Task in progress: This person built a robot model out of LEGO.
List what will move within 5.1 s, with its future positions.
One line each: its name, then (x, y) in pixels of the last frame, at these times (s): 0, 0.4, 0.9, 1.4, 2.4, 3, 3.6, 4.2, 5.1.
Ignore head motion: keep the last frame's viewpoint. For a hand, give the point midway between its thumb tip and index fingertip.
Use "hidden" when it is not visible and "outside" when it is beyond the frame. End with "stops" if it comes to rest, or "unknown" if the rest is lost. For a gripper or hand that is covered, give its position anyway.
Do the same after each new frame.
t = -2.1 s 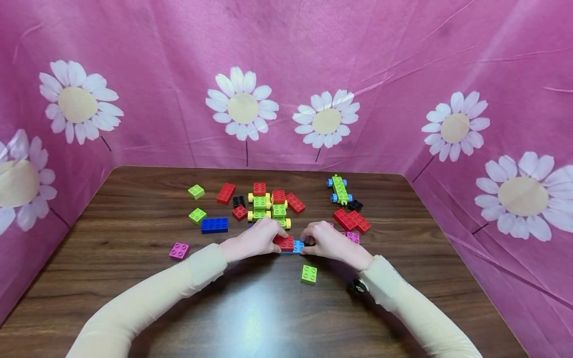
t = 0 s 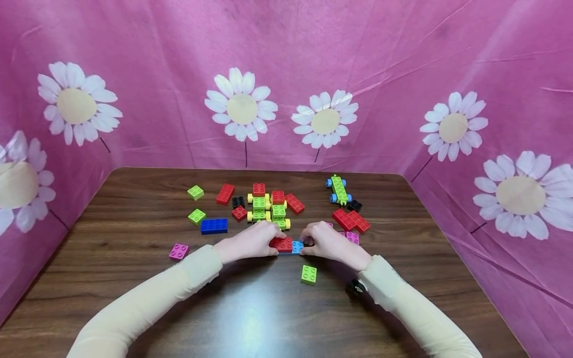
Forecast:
lime green 2x2 brick: (309, 274) (309, 274) (309, 274) (309, 274) (308, 271) (325, 244) (342, 234) (348, 234) (348, 234)
pink 2x2 brick: (329, 225) (329, 225) (329, 225) (329, 225) (329, 225) (326, 226) (342, 220) stops
pink 2x4 brick: (351, 238) (351, 238) (351, 238) (351, 238) (351, 238) (349, 234) hidden hidden (368, 236)
right hand: (306, 250) (306, 250) (305, 250) (304, 250) (311, 291) (329, 262) (344, 251) (355, 225) (374, 217)

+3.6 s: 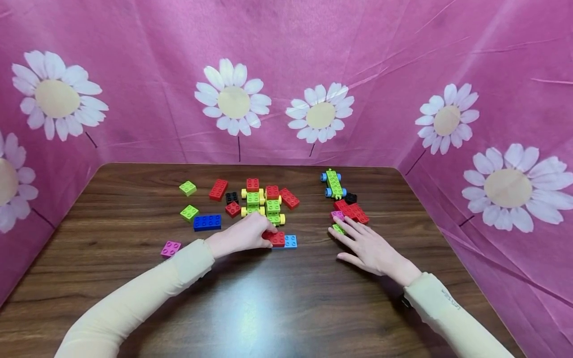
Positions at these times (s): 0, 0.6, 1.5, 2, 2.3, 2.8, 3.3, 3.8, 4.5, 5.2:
red 2x4 brick: (359, 213) (360, 211) (361, 209) (364, 209) (364, 206) (337, 209) (310, 228) (301, 237) stops
right hand: (340, 246) (350, 220) (369, 212) (372, 210) (373, 207) (345, 210) (314, 228) (303, 239) (299, 239) (298, 241)

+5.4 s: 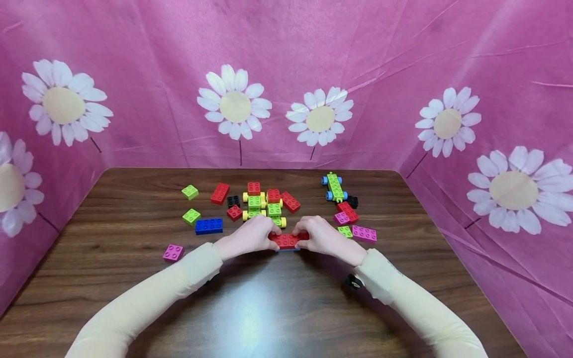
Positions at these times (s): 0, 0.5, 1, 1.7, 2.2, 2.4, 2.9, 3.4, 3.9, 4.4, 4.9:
red 2x4 brick: (278, 241) (278, 240) (277, 241) (274, 242) (274, 243) (273, 243) (277, 243) (282, 245) (289, 248) (294, 243) (286, 227)
light blue flat brick: (287, 249) (288, 249) (287, 250) (286, 250) (286, 251) (286, 252) (290, 252) (295, 254) (300, 253) (305, 252) (298, 237)
red 2x4 brick: (297, 240) (297, 239) (297, 240) (297, 240) (298, 240) (298, 241) (301, 241) (306, 243) (312, 245) (320, 240) (313, 227)
green brick car with yellow wheels and red top: (254, 203) (254, 203) (254, 203) (254, 203) (254, 204) (254, 205) (257, 207) (264, 210) (270, 214) (276, 225) (262, 235)
green brick car with yellow wheels and red top: (274, 209) (274, 209) (274, 209) (274, 209) (274, 209) (274, 209) (276, 213) (283, 214) (291, 217) (299, 226) (301, 240)
left hand: (286, 247) (287, 247) (286, 247) (266, 202) (258, 186) (259, 188) (260, 192) (266, 196) (273, 199) (278, 211) (267, 220)
right hand: (299, 243) (299, 244) (299, 244) (299, 244) (299, 245) (299, 245) (302, 245) (306, 248) (311, 250) (318, 245) (313, 232)

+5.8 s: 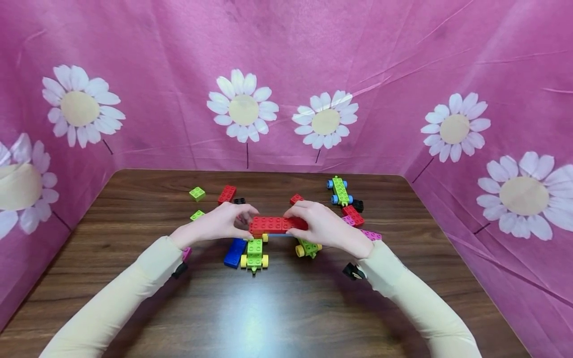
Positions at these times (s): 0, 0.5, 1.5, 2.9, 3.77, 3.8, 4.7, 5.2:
red 2x4 brick: (265, 225) (265, 222) (265, 218) (265, 215) (265, 213) stops
light blue flat brick: (278, 235) (278, 233) (280, 229) (279, 226) (279, 223) stops
red 2x4 brick: (293, 225) (292, 222) (297, 219) (293, 214) stops
green brick car with yellow wheels and red top: (255, 248) (255, 246) (256, 242) (258, 240) (259, 236) (259, 236) stops
green brick car with yellow wheels and red top: (308, 245) (308, 245) (308, 245) (298, 237) (296, 233) (297, 233) stops
left hand: (259, 229) (265, 229) (269, 227) (269, 223) (264, 220) (265, 220) (267, 212) (267, 213)
right hand: (291, 229) (287, 226) (315, 209) (307, 217) stops

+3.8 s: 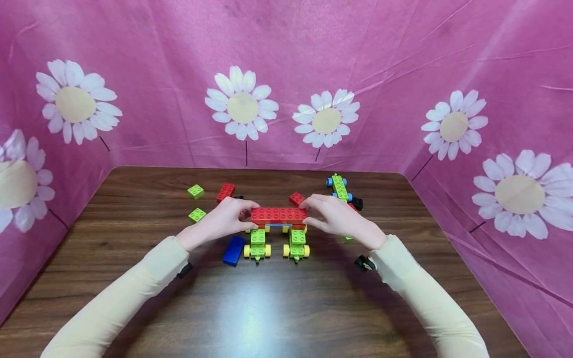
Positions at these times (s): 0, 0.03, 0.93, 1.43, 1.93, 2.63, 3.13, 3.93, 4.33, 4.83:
right hand: (307, 218) (308, 217) (310, 215) (309, 215) (308, 216) (306, 216) (306, 216) (304, 217) (299, 215) (294, 215)

